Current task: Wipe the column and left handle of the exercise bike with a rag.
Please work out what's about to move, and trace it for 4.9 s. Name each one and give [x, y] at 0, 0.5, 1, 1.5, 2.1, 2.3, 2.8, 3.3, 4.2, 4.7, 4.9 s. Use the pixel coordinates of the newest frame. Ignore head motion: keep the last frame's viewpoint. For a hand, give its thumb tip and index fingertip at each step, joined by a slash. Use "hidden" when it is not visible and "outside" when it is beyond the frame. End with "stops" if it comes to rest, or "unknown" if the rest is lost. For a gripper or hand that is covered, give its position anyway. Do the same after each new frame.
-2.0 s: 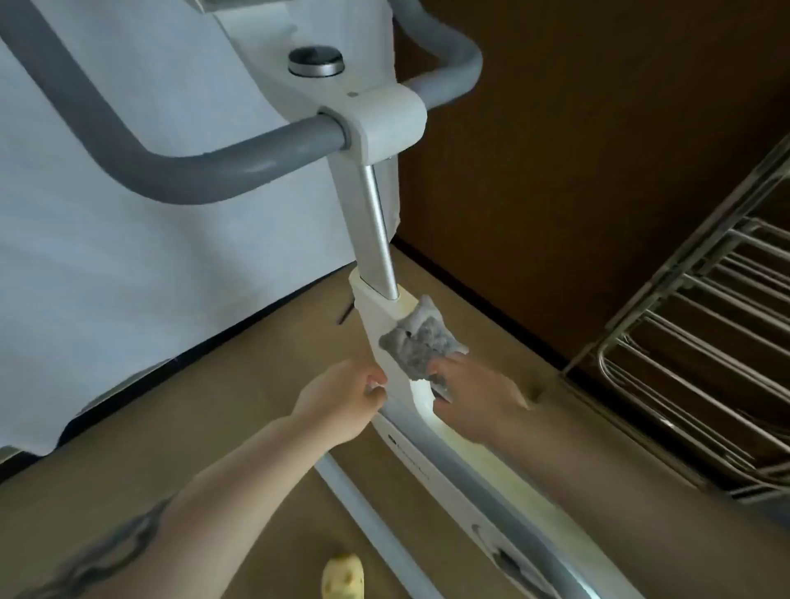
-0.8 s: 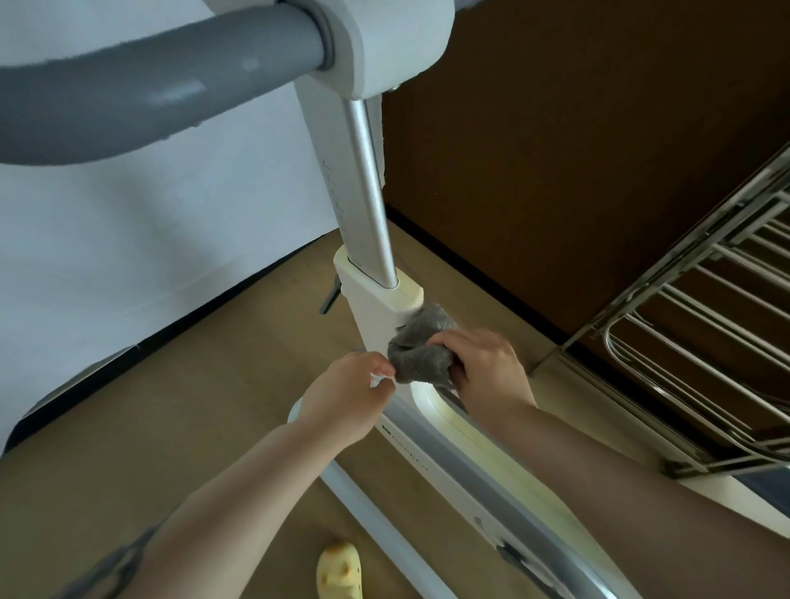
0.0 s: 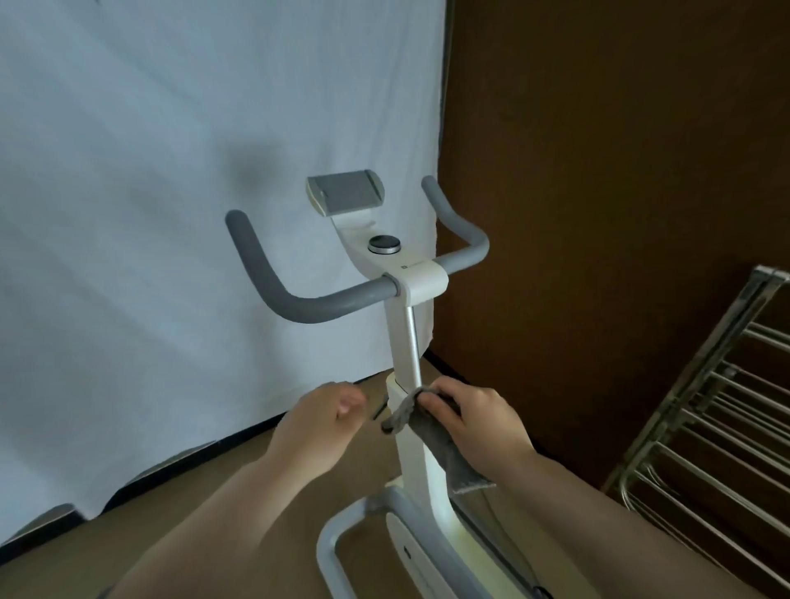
gray rag: [428, 429] [359, 372] [361, 336] [377, 271] [380, 292] [376, 297] [378, 305] [376, 289] [373, 289] [364, 287] [360, 281]
left hand: [362, 402]/[373, 398] [298, 341]/[311, 336] [310, 312]/[324, 308] [338, 288]/[342, 287] [338, 285]/[344, 281] [337, 284]/[343, 281] [336, 284]/[345, 282] [346, 280]/[354, 277] [336, 274]/[342, 269] [337, 281]/[343, 288] [326, 290]/[331, 293]
right hand: [422, 393]/[425, 403] [365, 341]/[350, 342] [353, 336]/[359, 307] [378, 271]/[379, 254] [373, 304]/[373, 269] [373, 306]/[372, 277] [380, 307]/[378, 284] [377, 286]/[373, 271] [369, 281]/[367, 273] [355, 282]/[354, 272] [349, 281]/[354, 274]

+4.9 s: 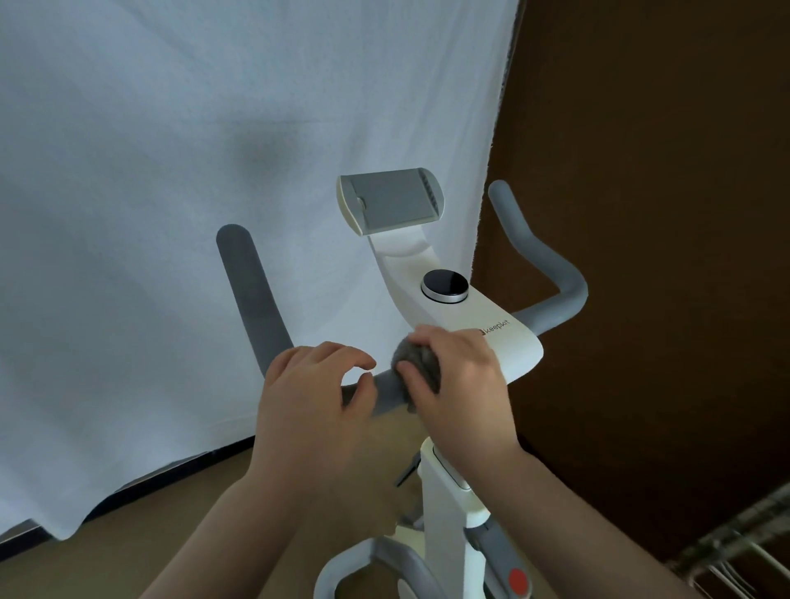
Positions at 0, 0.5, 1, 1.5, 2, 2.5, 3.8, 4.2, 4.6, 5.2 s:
gray rag: [417, 362] [425, 350] [451, 384] [449, 387] [427, 340] [430, 333] [415, 405] [384, 386] [397, 370] [443, 349]
left hand: [364, 376]/[370, 372] [377, 373]/[381, 374] [374, 410]/[384, 383] [376, 407]/[386, 383] [362, 376]/[370, 381] [363, 381]/[370, 383] [359, 413]/[365, 389] [346, 409]/[349, 396] [347, 391]/[351, 390] [371, 375]/[371, 373]
right hand: [401, 359]/[408, 348] [413, 344]/[412, 334] [439, 382]/[466, 364] [436, 379]/[460, 362] [420, 330]/[413, 327] [422, 324]/[408, 326] [401, 403]/[425, 376] [388, 383]/[377, 355] [395, 365]/[384, 349] [443, 354]/[438, 326]

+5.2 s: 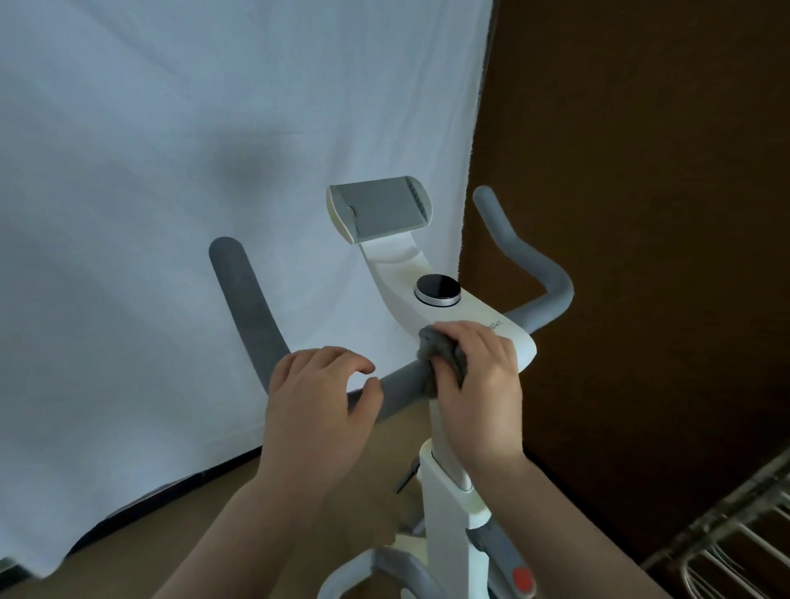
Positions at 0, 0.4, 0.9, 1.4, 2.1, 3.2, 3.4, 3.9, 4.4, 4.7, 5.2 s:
gray rag: [441, 352] [421, 357] [436, 404] [376, 448] [381, 436] [368, 443] [382, 439] [393, 426] [434, 395] [439, 359] [412, 361]
left hand: [372, 381]/[371, 379] [365, 375]/[371, 404] [362, 376]/[364, 404] [333, 400]/[354, 394] [313, 433]/[339, 395] [342, 396]/[357, 379] [341, 395]/[359, 379] [341, 398]/[357, 385] [369, 390]/[387, 382] [388, 371]/[398, 370] [341, 383]/[356, 376]
right hand: [441, 357]/[435, 329] [418, 358]/[412, 329] [424, 410]/[456, 385] [398, 422]/[418, 424] [395, 408]/[421, 424] [371, 424]/[398, 437] [408, 426]/[425, 434] [412, 411]/[434, 421] [431, 393]/[457, 381] [435, 365]/[434, 331] [395, 366]/[384, 349]

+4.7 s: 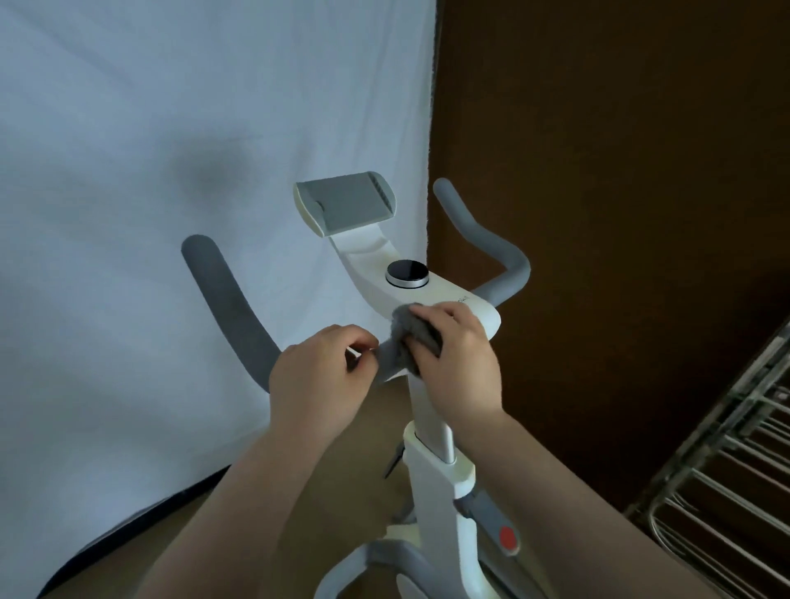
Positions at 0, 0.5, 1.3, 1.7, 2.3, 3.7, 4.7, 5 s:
gray rag: [413, 332] [389, 334] [324, 361] [312, 359] [318, 382] [344, 363] [344, 366] [357, 360]
left hand: [367, 345]/[377, 344] [324, 360]/[338, 352] [298, 390]/[288, 357] [264, 391]/[269, 350] [225, 426]/[240, 381] [256, 370]/[283, 348] [282, 382]/[293, 354] [282, 379]/[292, 355]
right hand: [411, 338]/[407, 307] [374, 340]/[362, 326] [321, 356]/[306, 354] [305, 357]/[293, 356] [326, 403]/[315, 359] [351, 372]/[325, 356] [332, 363]/[318, 361] [349, 359]/[332, 353]

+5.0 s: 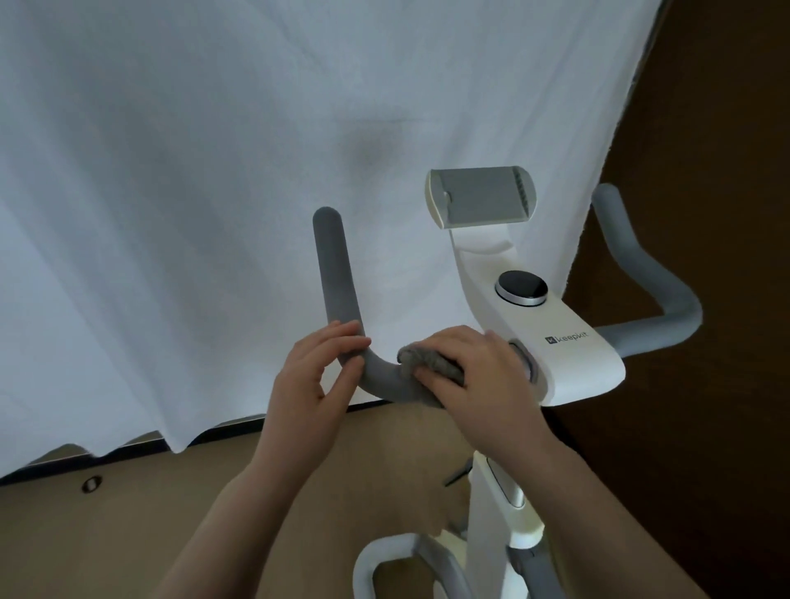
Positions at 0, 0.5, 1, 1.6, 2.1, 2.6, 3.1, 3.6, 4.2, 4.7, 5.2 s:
gray rag: [428, 364] [396, 369] [399, 369] [411, 366] [438, 363] [455, 358] [475, 355] [439, 369] [404, 408] [391, 408] [399, 400]
left hand: [355, 359]/[370, 339] [357, 360]/[372, 342] [358, 358]/[371, 350] [363, 355]/[374, 348] [361, 355]/[376, 342] [366, 359]/[385, 354] [371, 362]/[392, 357] [370, 367]/[387, 356] [318, 387]/[359, 345] [324, 389]/[363, 348] [329, 390]/[362, 349]
right hand: [419, 361]/[407, 349] [392, 351]/[388, 345] [402, 381]/[398, 357] [407, 367]/[404, 352] [441, 373]/[436, 349] [456, 361]/[452, 339] [480, 359]/[478, 328] [435, 378]/[445, 343] [394, 412]/[432, 398] [422, 403]/[416, 393] [413, 379]/[425, 383]

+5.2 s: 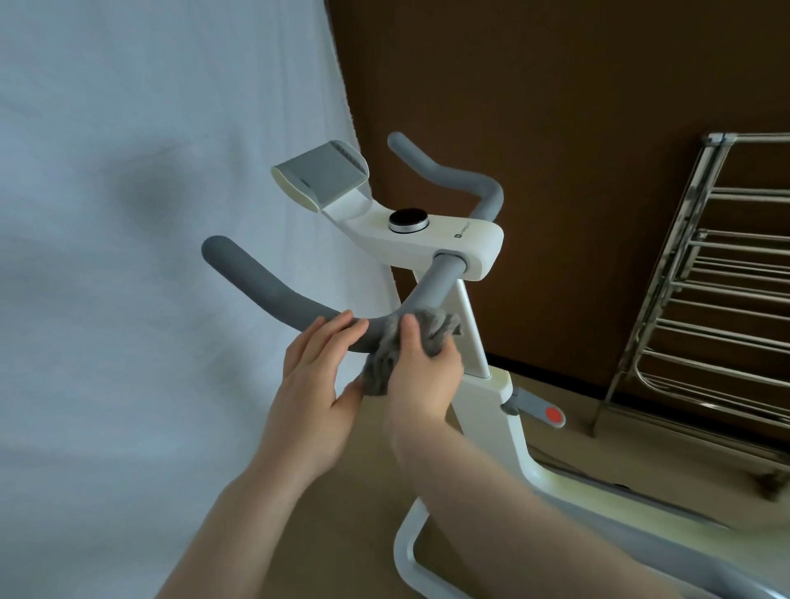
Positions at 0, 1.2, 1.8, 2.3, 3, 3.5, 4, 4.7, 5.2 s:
gray rag: [405, 343] [389, 319] [343, 321] [341, 321] [332, 321] [364, 322] [335, 332] [330, 321] [323, 319]
left hand: [359, 373]/[370, 313] [326, 347]/[327, 313] [325, 346]/[321, 316] [348, 340]/[350, 308] [323, 338]/[326, 317] [303, 356]/[311, 327] [332, 362]/[315, 307] [297, 334]/[298, 304] [243, 295]/[248, 274]
right hand: [408, 317]/[410, 320] [387, 321]/[402, 331] [345, 328]/[313, 312] [349, 334]/[305, 315] [336, 322]/[311, 308] [361, 319]/[373, 331] [345, 357]/[335, 320] [320, 319]/[339, 324] [323, 318]/[321, 310]

